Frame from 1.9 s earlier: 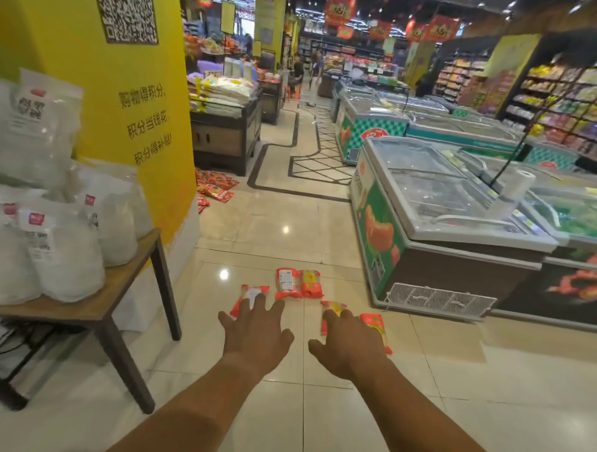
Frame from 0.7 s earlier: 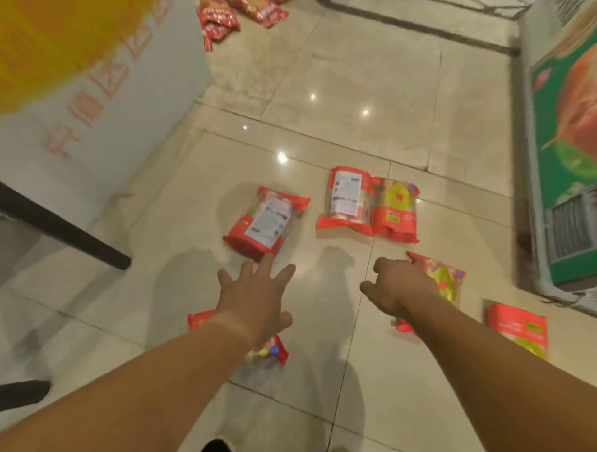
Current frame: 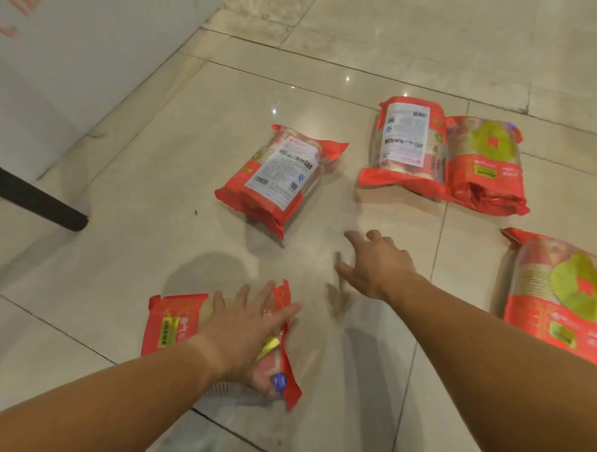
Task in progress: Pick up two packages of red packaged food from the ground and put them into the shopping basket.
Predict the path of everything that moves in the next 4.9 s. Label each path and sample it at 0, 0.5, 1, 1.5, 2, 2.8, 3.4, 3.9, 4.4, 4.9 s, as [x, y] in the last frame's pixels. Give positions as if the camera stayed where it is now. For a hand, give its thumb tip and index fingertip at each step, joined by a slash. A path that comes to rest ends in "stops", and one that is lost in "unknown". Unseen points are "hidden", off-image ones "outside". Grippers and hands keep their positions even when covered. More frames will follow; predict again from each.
red food package: [219, 347] [197, 311] [173, 280] [172, 282] hidden hidden hidden hidden hidden hidden
red food package: [281, 180] [281, 180] [279, 187] [305, 225] [422, 164] hidden hidden hidden hidden hidden
left hand: [273, 388]/[301, 297] [249, 324]/[250, 250] [235, 271]/[196, 216] [229, 271]/[205, 218] [161, 175]/outside unknown
right hand: [334, 256]/[344, 230] [228, 214]/[232, 180] [240, 203]/[277, 163] [272, 249]/[299, 204] [224, 208]/[386, 54] unknown

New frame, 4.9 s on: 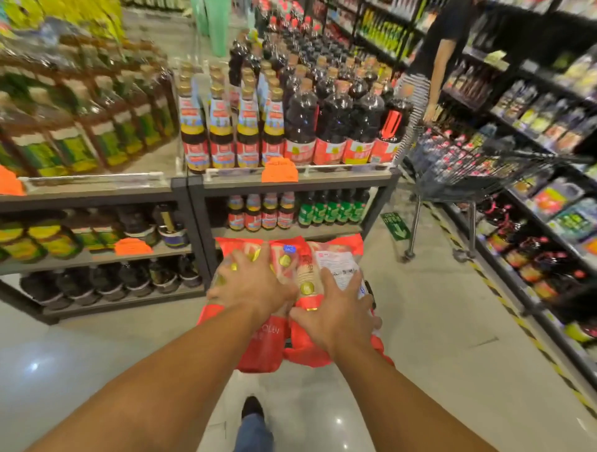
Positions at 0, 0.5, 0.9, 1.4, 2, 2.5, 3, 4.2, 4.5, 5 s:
red food package: [250, 303] [285, 282] [287, 296] [282, 296] [268, 300] stops
red food package: [331, 300] [331, 281] [321, 292] [316, 293] [313, 281] stops
left hand: [298, 281]/[267, 240] [311, 268]/[291, 247] [307, 287]/[291, 272] [300, 287]/[286, 273] [211, 248]/[187, 233] outside unknown
right hand: [294, 306]/[327, 267] [310, 283]/[328, 263] [305, 299]/[318, 282] [300, 294]/[309, 281] [215, 262]/[213, 247] outside unknown

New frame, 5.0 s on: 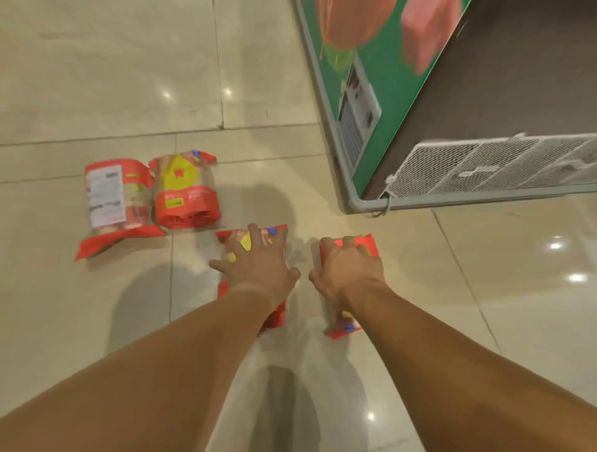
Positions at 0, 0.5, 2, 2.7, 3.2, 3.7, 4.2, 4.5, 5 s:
left hand: [293, 265]/[282, 227] [288, 277]/[256, 240] unknown
right hand: [312, 268]/[327, 249] [315, 281]/[332, 242] unknown

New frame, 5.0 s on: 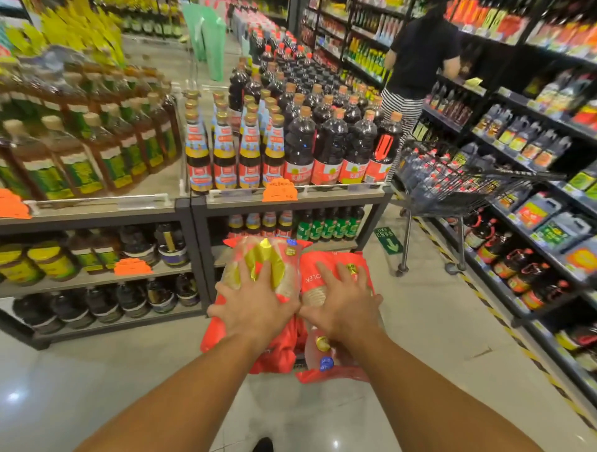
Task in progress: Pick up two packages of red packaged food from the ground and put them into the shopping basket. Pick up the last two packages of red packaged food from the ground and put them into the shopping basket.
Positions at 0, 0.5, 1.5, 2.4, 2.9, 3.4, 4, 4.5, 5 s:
red food package: [257, 303] [282, 278] [288, 304] [279, 288] hidden hidden hidden hidden hidden
red food package: [336, 315] [333, 285] [321, 301] [307, 289] hidden hidden hidden hidden hidden
left hand: [302, 295]/[268, 257] [308, 283]/[281, 261] [304, 306]/[287, 295] [222, 247]/[200, 233] outside unknown
right hand: [297, 302]/[321, 258] [306, 287]/[319, 262] [304, 301]/[310, 288] [228, 250]/[228, 234] outside unknown

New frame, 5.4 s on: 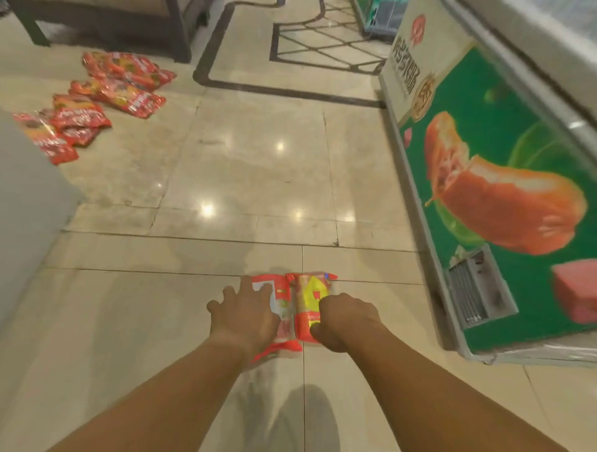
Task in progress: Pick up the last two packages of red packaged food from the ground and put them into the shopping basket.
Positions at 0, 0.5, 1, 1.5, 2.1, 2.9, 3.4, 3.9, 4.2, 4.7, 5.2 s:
red food package: [272, 314] [272, 314] [269, 312] [270, 316] [259, 400] hidden hidden hidden hidden hidden hidden
red food package: [312, 306] [312, 306] [315, 304] [317, 311] [359, 382] hidden hidden hidden hidden hidden hidden
left hand: [270, 308]/[267, 285] [283, 311]/[278, 291] [294, 315]/[278, 289] [292, 319]/[280, 294] [311, 415]/[291, 353] unknown
right hand: [318, 322]/[324, 315] [301, 312]/[310, 298] [294, 319]/[307, 291] [298, 326]/[310, 297] [317, 422]/[348, 353] unknown

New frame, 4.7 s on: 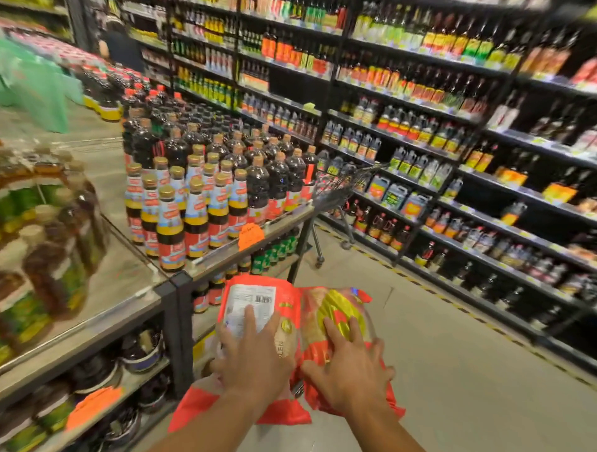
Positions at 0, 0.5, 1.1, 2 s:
red food package: [257, 347] [289, 313] [286, 328] [285, 326]
red food package: [343, 347] [333, 299] [313, 312] [309, 309]
left hand: [294, 341]/[280, 304] [307, 311]/[293, 292] [302, 324]/[287, 313] [296, 320]/[283, 310]
right hand: [304, 356]/[331, 309] [316, 311]/[322, 288] [302, 327]/[305, 308] [304, 321]/[304, 307]

